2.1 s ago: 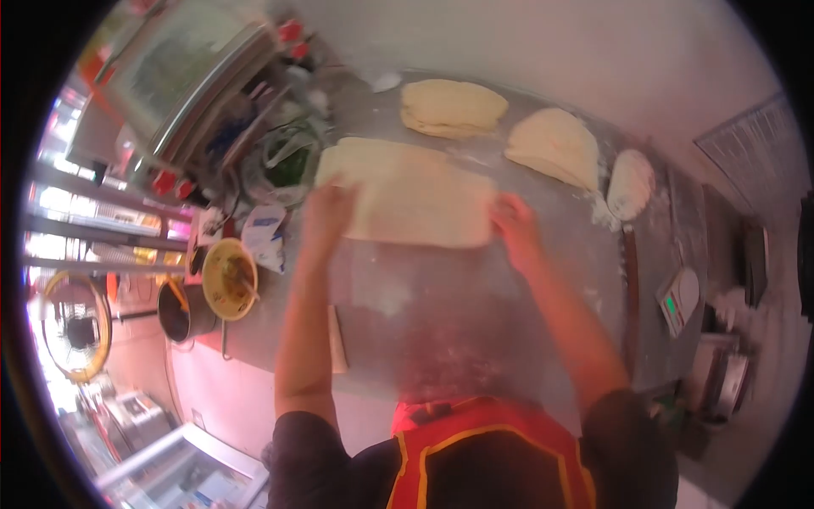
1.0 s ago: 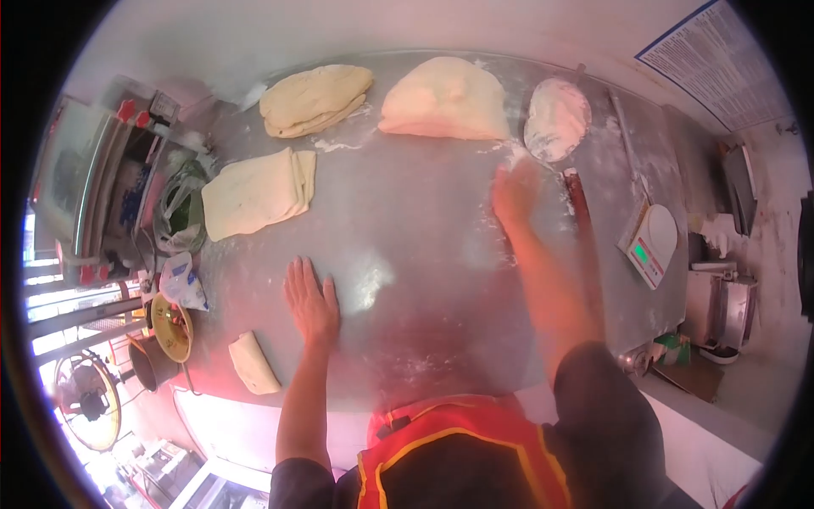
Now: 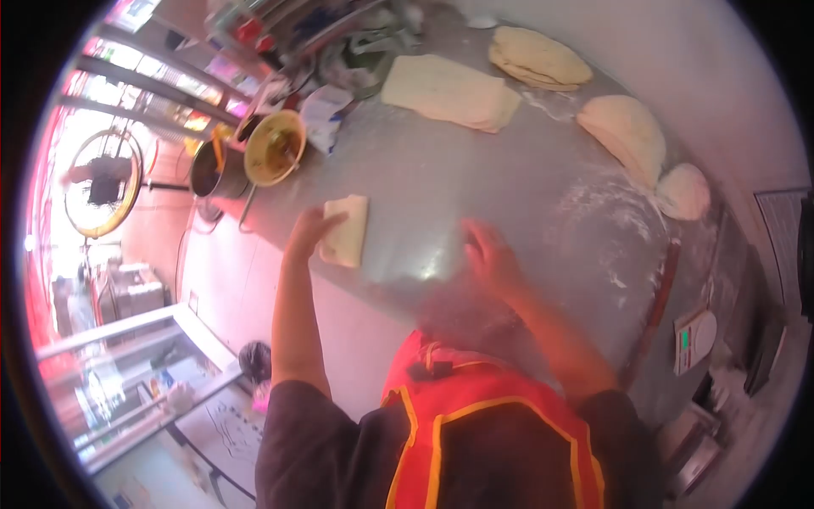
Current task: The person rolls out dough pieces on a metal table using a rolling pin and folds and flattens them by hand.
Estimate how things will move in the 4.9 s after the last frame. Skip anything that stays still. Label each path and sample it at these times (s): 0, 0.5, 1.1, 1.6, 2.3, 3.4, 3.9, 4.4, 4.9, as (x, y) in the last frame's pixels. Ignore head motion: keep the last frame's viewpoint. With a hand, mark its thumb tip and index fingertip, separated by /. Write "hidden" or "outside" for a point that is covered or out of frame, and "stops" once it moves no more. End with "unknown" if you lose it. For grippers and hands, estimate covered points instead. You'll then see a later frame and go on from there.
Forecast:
long wooden rolling pin: (656, 312) (656, 312) (656, 312) (656, 312) (642, 314) (568, 287) (561, 291) (553, 333) (550, 323)
rectangular dough piece with a dark speck: (345, 230) (420, 236) (597, 231) (563, 282) (564, 284) (566, 277) (566, 277) (537, 281) (555, 269)
left hand: (344, 219)/(337, 216) (419, 237)/(426, 215) (596, 228)/(600, 207) (567, 288)/(578, 261) (542, 276)/(547, 246) (520, 249)/(514, 213) (511, 264)/(514, 232) (486, 324)/(494, 311) (480, 308)/(487, 295)
right hand: (471, 247)/(470, 222) (522, 274)/(525, 251) (612, 244)/(621, 233) (567, 290)/(587, 267) (628, 351)/(640, 350) (614, 315)/(633, 298) (611, 314)/(627, 298) (535, 273)/(529, 259) (584, 300)/(595, 289)

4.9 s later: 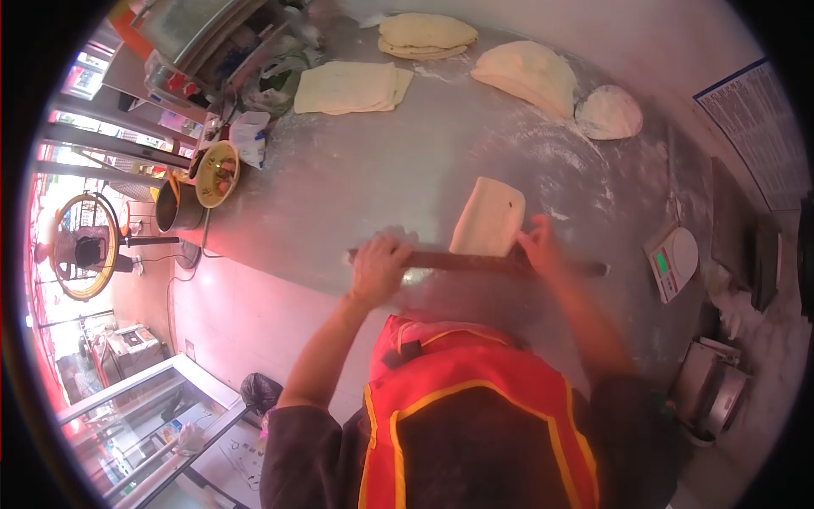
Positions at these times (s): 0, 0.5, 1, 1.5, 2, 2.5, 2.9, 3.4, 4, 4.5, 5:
long wooden rolling pin: (476, 263) (506, 170) (486, 208) (485, 198) (501, 229) (604, 230) (598, 212) (598, 212) (598, 212) (578, 226) (485, 250)
rectangular dough piece with a dark speck: (488, 220) (490, 224) (490, 224) (490, 224) (490, 224) (494, 220) (493, 213) (521, 143) (496, 242) (489, 242) (477, 221)
left hand: (405, 266)/(407, 252) (460, 131)/(449, 104) (433, 176)/(425, 149) (446, 153)/(438, 124) (432, 215)/(428, 186) (474, 257)/(462, 245) (470, 221)/(469, 214) (489, 140)/(481, 129) (473, 243)/(462, 210) (454, 239)/(443, 209) (419, 226)/(410, 197)
right hand: (518, 238)/(531, 226) (578, 177)/(592, 165) (556, 232)/(571, 210) (556, 206)/(573, 186) (561, 282)/(569, 265) (573, 239)/(587, 223) (515, 182)/(520, 174) (546, 140)/(556, 136) (571, 245)/(585, 229) (586, 269)/(598, 259) (553, 281)/(569, 262)

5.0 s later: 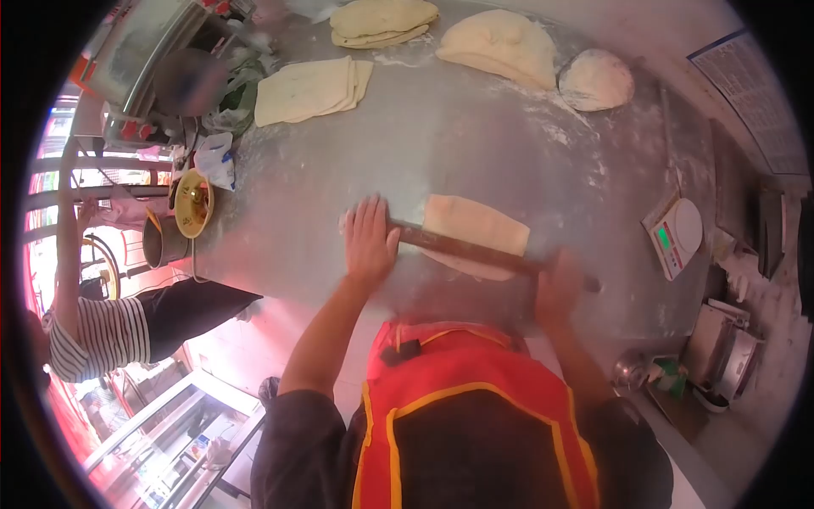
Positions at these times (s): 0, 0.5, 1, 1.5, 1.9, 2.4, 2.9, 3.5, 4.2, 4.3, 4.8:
long wooden rolling pin: (468, 251) (471, 219) (468, 239) (449, 290) (392, 266) (374, 267) (403, 275) (459, 297) (365, 262) (361, 244) (314, 188)
rectangular dough piece with a dark speck: (474, 235) (474, 235) (474, 235) (474, 235) (474, 235) (474, 235) (474, 235) (474, 235) (474, 235) (474, 235) (447, 208)
left hand: (396, 231)/(382, 202) (406, 177)/(396, 144) (380, 232)/(382, 216) (422, 374)/(412, 374) (363, 356)/(352, 358) (351, 360)/(340, 361) (376, 368)/(364, 371) (413, 379)/(404, 382) (335, 350)/(326, 352) (324, 345)/(316, 345) (313, 253)/(293, 239)
right hand: (546, 272)/(562, 250) (546, 240)/(565, 216) (539, 267)/(545, 248) (472, 252)/(459, 226) (411, 219)/(398, 188) (382, 211)/(368, 185) (429, 228)/(416, 199) (501, 258)/(490, 228) (340, 183)/(327, 156) (383, 181)/(376, 147) (494, 231)/(497, 231)

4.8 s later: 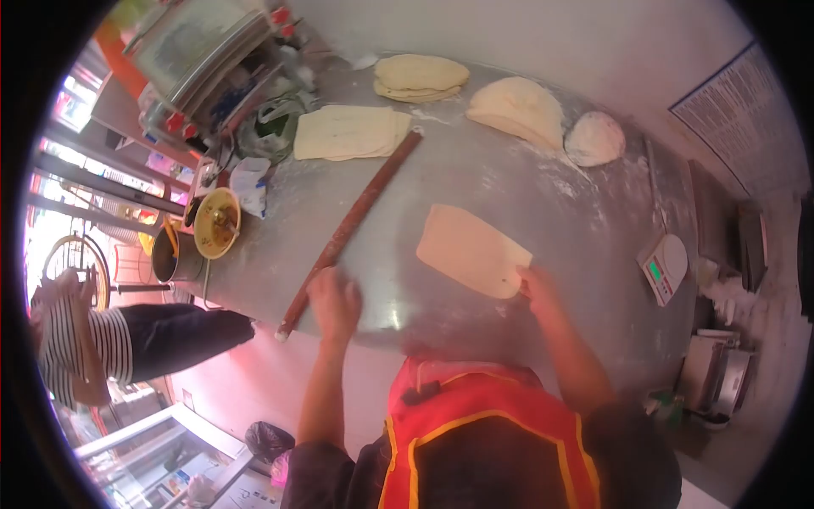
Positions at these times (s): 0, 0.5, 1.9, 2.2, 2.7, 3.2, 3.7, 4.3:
long wooden rolling pin: (347, 227) (341, 223) (341, 223) (341, 223) (341, 223) (350, 234) (460, 289) (468, 253)
rectangular dough piece with a dark speck: (473, 252) (463, 254) (517, 310) (483, 273) (472, 269) (473, 262) stops
left hand: (353, 285)/(336, 269) (452, 234)/(443, 240) (485, 312)/(473, 305) (463, 277)/(448, 251) (450, 286)/(439, 255) (332, 279)/(327, 267) (416, 292)/(417, 275) (416, 234)/(402, 207)
right hand: (517, 270)/(516, 272) (519, 246)/(513, 244) (564, 305)/(563, 299) (529, 277)/(538, 256) (495, 289)/(498, 255) (538, 290)/(551, 260) (541, 303)/(548, 280) (539, 239)/(549, 215)

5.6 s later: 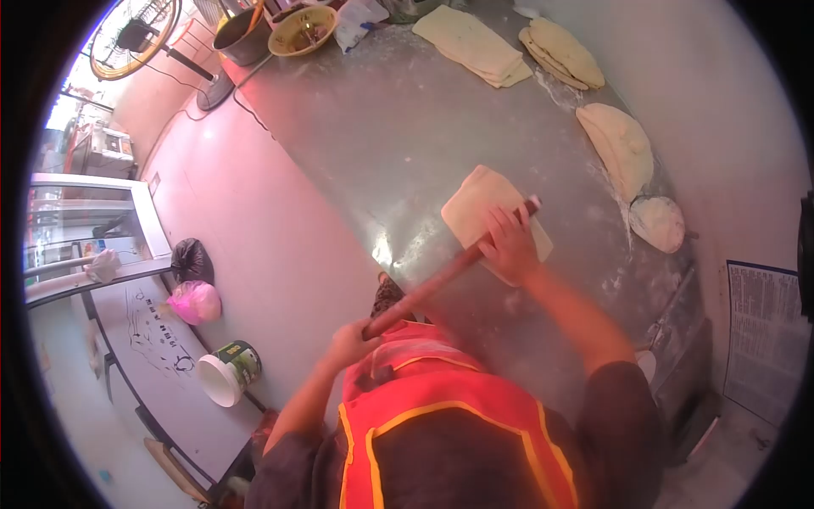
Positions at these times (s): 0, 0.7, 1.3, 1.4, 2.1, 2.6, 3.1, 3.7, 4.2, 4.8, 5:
long wooden rolling pin: (443, 276) (390, 216) (456, 279) (473, 297) (585, 313) (611, 334) stops
rectangular dough piece with a dark speck: (493, 221) (493, 221) (493, 221) (493, 221) (495, 223) (497, 233) (491, 186) (470, 59) (465, 53) (470, 61) (471, 62)
left hand: (381, 339)/(372, 332) (329, 293)/(318, 292) (385, 348)/(372, 340) (401, 360)/(390, 351) (469, 219)/(458, 189) (478, 201)/(473, 185) (466, 129)/(464, 134) (434, 26)/(420, 22) (439, 20)/(428, 17) (449, 22)/(435, 20) (453, 22)/(443, 18)
right hand: (484, 243)/(486, 216) (395, 142)/(391, 115) (497, 245)/(500, 215) (527, 290)/(533, 263) (568, 383)/(578, 384) (548, 296)/(563, 294) (533, 177)/(540, 174) (512, 57)/(520, 61) (502, 43)/(513, 47) (510, 56)/(523, 65) (503, 60)/(521, 63)

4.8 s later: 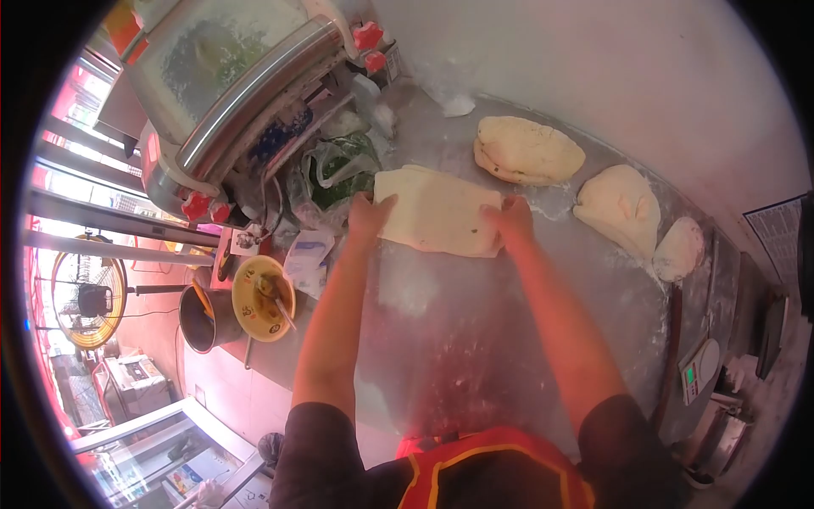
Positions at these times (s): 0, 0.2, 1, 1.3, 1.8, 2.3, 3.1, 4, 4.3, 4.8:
stack of rectangular dough sheets: (438, 216) (439, 216) (453, 209) (451, 208) (447, 269) (434, 371) stops
left hand: (396, 199)/(378, 199) (401, 197)/(384, 190) (405, 187)/(385, 177) (423, 189)/(411, 184) (403, 267)/(391, 253) (398, 384)/(368, 361) (429, 496)/(419, 491) outside outside outside
right hand: (485, 206)/(500, 201) (480, 215)/(497, 200) (500, 217)/(507, 211) (490, 213)/(492, 211) (494, 275)/(499, 247) (486, 358)/(502, 325) (490, 371)/(495, 347) unknown

